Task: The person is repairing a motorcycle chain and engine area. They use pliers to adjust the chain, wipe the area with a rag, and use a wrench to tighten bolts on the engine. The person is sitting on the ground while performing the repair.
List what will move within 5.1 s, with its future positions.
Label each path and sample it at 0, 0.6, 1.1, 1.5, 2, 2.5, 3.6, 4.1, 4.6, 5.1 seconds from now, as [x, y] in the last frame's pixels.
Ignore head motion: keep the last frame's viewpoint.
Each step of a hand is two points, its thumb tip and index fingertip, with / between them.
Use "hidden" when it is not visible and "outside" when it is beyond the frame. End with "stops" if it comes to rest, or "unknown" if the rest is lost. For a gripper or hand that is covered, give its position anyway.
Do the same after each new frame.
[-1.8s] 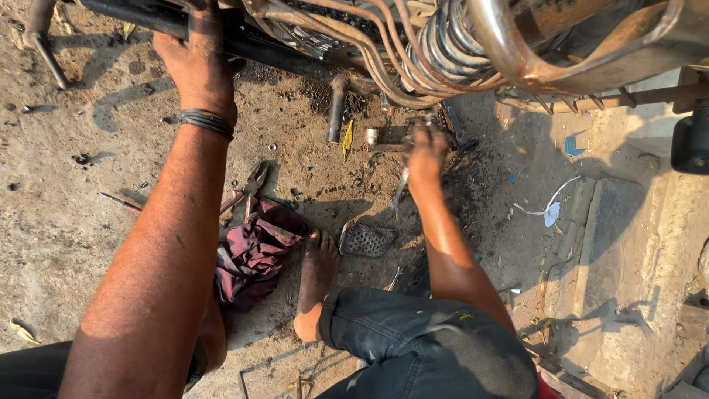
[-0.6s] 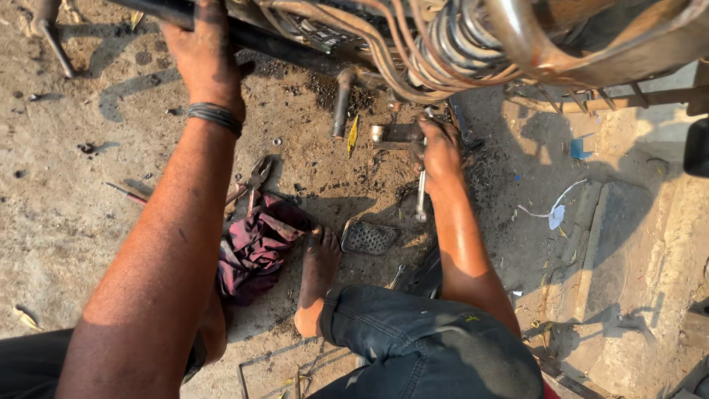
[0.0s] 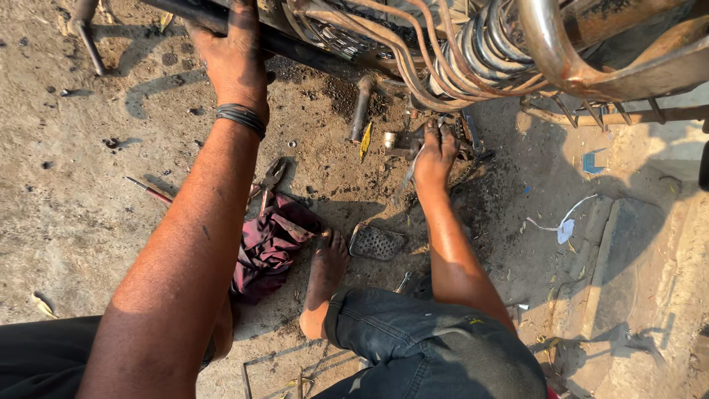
silver combination wrench: [417, 162] [419, 156] [421, 152] [428, 163] [440, 172] hidden [427, 156] [430, 151] [423, 152] [421, 153]
left hand: [243, 5]/outside [250, 2]/[235, 6] [277, 4]/[250, 2] [268, 4]/[249, 1] [270, 4]/outside [250, 28]/[220, 14] [236, 24]/[209, 19] [239, 16]/[210, 7] [245, 21]/[220, 13] [241, 12]/[213, 3]
right hand: [436, 126]/[429, 127] [436, 131]/[449, 122] [436, 115]/[441, 111] [438, 123]/[435, 131] [443, 131]/[439, 130] [427, 148]/[429, 136] [432, 134]/[433, 139] [434, 135]/[429, 142] stops

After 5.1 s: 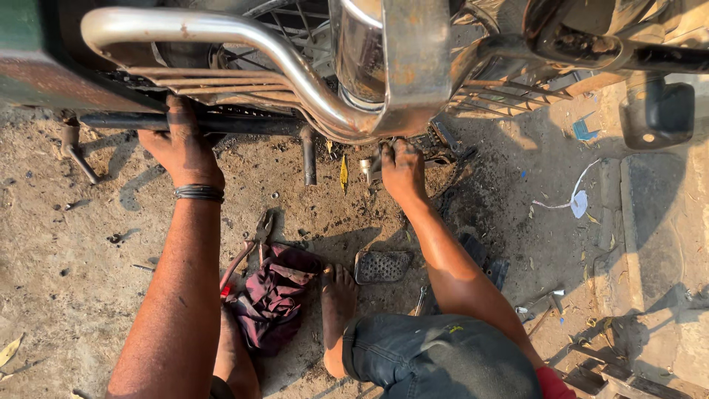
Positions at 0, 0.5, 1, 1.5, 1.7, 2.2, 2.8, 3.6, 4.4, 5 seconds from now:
silver combination wrench: [378, 164] [376, 166] [382, 168] [377, 170] [403, 191] [401, 191] [380, 167] [410, 192] [396, 190] [398, 186]
left hand: [171, 96]/[151, 95] [173, 101]/[152, 103] [171, 101]/[154, 101] [171, 101]/[156, 101] [170, 99]/[154, 99] [170, 98]/[153, 99] [177, 105]/[143, 110] [201, 112]/[175, 82] [197, 112]/[167, 74] [182, 101]/[151, 67]

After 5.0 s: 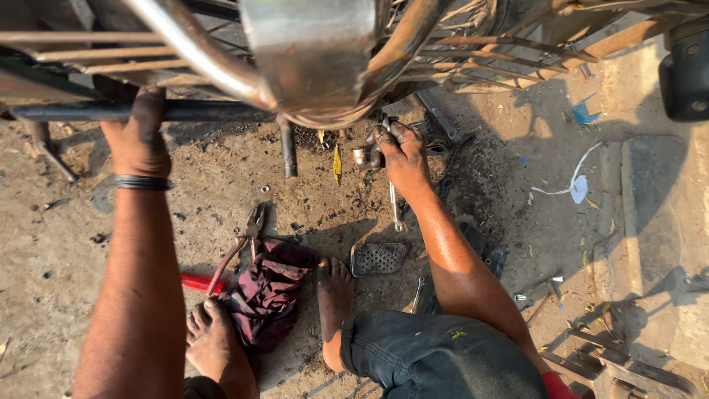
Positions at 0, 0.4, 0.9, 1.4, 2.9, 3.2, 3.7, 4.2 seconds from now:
silver combination wrench: [391, 176] [393, 179] [389, 181] [391, 181] [389, 184] [383, 169] [373, 143] hidden
left hand: [153, 90]/[117, 54] [238, 144]/[235, 100] [219, 120]/[194, 130] [251, 113]/[251, 98] [250, 112]/[241, 95] [255, 112]/[248, 93] [257, 116]/[252, 93] [256, 103]/[251, 74]
right hand: [378, 134]/[372, 142] [381, 138]/[377, 145] [379, 137]/[376, 137] [378, 137]/[373, 146] [376, 142]/[369, 148] [370, 132]/[372, 145] [388, 144]/[382, 142] [481, 33]/[472, 32]

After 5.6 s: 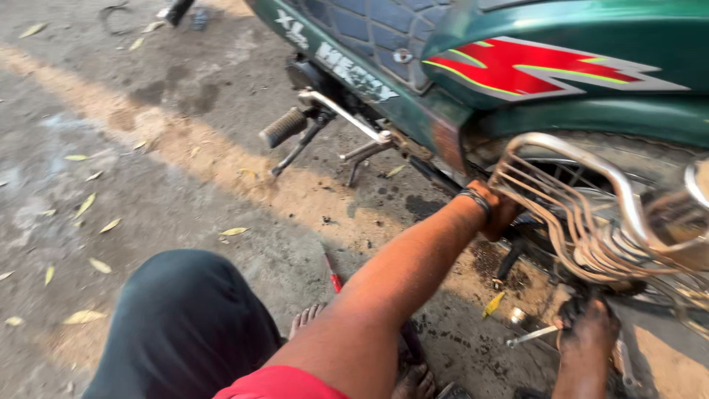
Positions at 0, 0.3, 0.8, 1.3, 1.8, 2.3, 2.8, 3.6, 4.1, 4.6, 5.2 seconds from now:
silver combination wrench: [551, 328] [564, 338] [564, 338] [573, 362] [565, 360] [558, 359] [549, 345] [560, 354] [553, 318] [558, 317] [570, 374]
left hand: [498, 231]/[517, 210] [496, 238]/[516, 215] [487, 239]/[502, 220] [482, 237]/[485, 225] [489, 234]/[483, 226] [509, 243]/[490, 230] [501, 237]/[512, 220] [495, 235]/[505, 221] [495, 239]/[508, 216] [489, 245]/[492, 229] [495, 242]/[494, 223]
right hand: [592, 295]/[587, 309] [590, 300]/[583, 297] [589, 307]/[582, 294] [609, 342]/[591, 332] [569, 314]/[555, 313] [567, 321]/[553, 325] [570, 317]/[560, 321] [582, 328]/[577, 325] [572, 318]/[567, 311] [563, 314]/[560, 312] [586, 339]/[592, 334]

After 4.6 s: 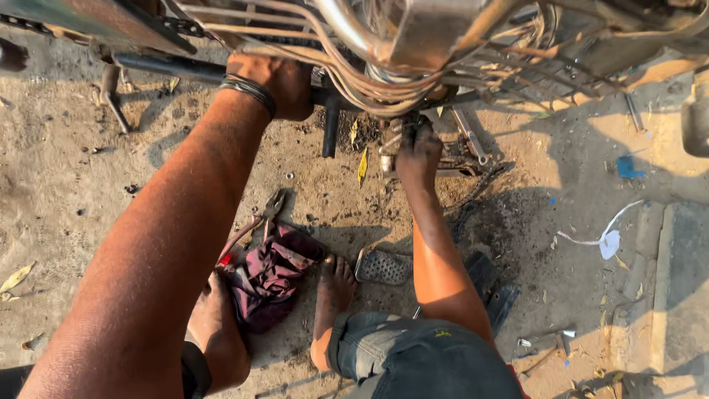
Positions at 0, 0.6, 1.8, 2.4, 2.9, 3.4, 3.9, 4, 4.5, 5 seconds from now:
silver combination wrench: [397, 139] [426, 179] [397, 161] [415, 176] [403, 163] [393, 184] [352, 226] [361, 233] [365, 244] [365, 244]
left hand: [301, 104]/[298, 83] [306, 98]/[296, 76] [307, 101]/[299, 75] [305, 103]/[295, 78] [304, 105]/[293, 79] [283, 98]/[271, 90] [270, 119]/[272, 83] [245, 117]/[246, 100] [236, 179]/[244, 122] [225, 278]/[223, 240]
right hand: [404, 131]/[402, 130] [430, 141]/[434, 133] [409, 134]/[403, 142] [415, 147]/[406, 148] [399, 154]/[389, 159] [396, 179]/[386, 185] [382, 218]/[381, 212] [402, 219]/[400, 212] [461, 258]/[457, 250] [585, 309]/[582, 299]

